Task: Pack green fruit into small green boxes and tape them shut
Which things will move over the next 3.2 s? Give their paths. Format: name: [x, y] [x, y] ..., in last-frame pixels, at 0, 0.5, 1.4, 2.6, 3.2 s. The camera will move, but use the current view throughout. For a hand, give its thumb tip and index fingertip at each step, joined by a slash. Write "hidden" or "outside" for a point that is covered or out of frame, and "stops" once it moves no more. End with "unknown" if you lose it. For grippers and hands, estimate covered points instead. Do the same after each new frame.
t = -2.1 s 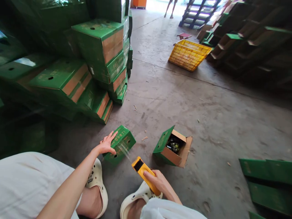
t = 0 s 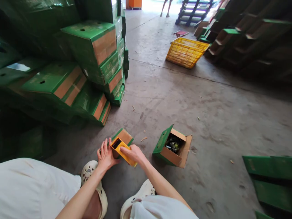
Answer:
small green cardboard box: [121, 142] [117, 140] [113, 140] [115, 143] [116, 143]
yellow tape dispenser: [124, 151] [128, 157] [138, 168] [143, 159] [134, 148]
left hand: [118, 159]/[110, 139] [117, 153]/[113, 137] [126, 154]/[125, 156] [110, 133]/[110, 134] [117, 137]/[111, 135]

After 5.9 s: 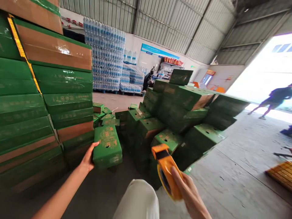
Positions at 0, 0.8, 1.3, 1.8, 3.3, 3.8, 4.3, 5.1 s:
small green cardboard box: [107, 147] [105, 129] hidden hidden hidden hidden hidden hidden
yellow tape dispenser: [167, 171] [179, 174] [187, 176] hidden outside outside outside outside
left hand: [99, 143]/[104, 144] [108, 139]/[109, 128] [165, 183]/[166, 176] outside outside outside outside outside

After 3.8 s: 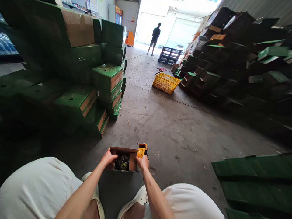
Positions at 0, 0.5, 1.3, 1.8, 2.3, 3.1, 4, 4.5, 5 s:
small green cardboard box: [123, 160] [122, 161] [120, 175] [121, 179] [119, 177] [117, 181] [116, 179] stops
yellow tape dispenser: [142, 155] [141, 169] [140, 171] stops
left hand: [115, 156]/[113, 150] [110, 154]/[111, 144] [108, 162]/[110, 156] [114, 171]/[113, 166] [118, 168]/[115, 167] [119, 190]/[114, 182] [118, 190]/[119, 183] [116, 188]/[116, 183] [115, 189]/[115, 179]
right hand: [137, 157]/[141, 157] [140, 162]/[140, 164] [117, 179]/[117, 175] [117, 181]/[115, 178] [118, 175]/[119, 170] [115, 175]/[115, 169] [112, 169]/[113, 163] [115, 177]/[112, 167] [116, 170]/[114, 168]

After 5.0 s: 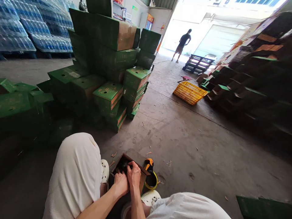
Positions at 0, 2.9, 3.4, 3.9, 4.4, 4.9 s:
left hand: [126, 183]/[125, 175] [127, 202]/[133, 179] [130, 195]/[134, 179] [130, 190]/[134, 178] [126, 170]/[131, 161] [122, 166]/[123, 158]

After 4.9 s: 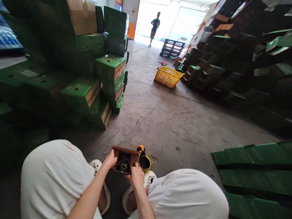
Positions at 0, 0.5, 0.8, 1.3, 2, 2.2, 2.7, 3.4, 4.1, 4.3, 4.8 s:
small green cardboard box: [125, 161] [125, 158] [125, 159] [124, 154] [123, 159] [124, 161] [123, 160] [123, 160] [119, 161] [121, 160] [124, 162]
right hand: [127, 176]/[129, 172] [128, 169]/[133, 166] [129, 173]/[131, 171] [132, 159]/[139, 154] [133, 164]/[140, 159] [133, 165]/[142, 154] [133, 164]/[134, 156] [119, 174]/[124, 151] [122, 171]/[124, 150] [122, 172]/[124, 151] [134, 148]/[133, 146]

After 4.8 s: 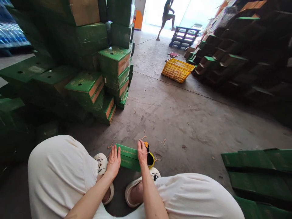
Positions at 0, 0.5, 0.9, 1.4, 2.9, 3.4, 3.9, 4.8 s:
small green cardboard box: [128, 158] [129, 157] [129, 157] [128, 157] [127, 152] [131, 150] [131, 150] [129, 151]
yellow tape dispenser: [149, 156] [149, 156] [149, 156] [149, 156] [149, 156] [149, 156] [143, 153] [128, 144]
left hand: [115, 159]/[119, 146] [114, 160]/[120, 148] [115, 164]/[119, 147] [116, 161]/[120, 149] [116, 157]/[121, 146] [119, 154]/[122, 146] [119, 155]/[122, 146] [121, 153]/[123, 146]
right hand: [138, 145]/[137, 143] [143, 150]/[138, 154] [142, 149]/[138, 152] [139, 149]/[140, 148] [127, 163]/[122, 145] [143, 139]/[143, 140] unknown

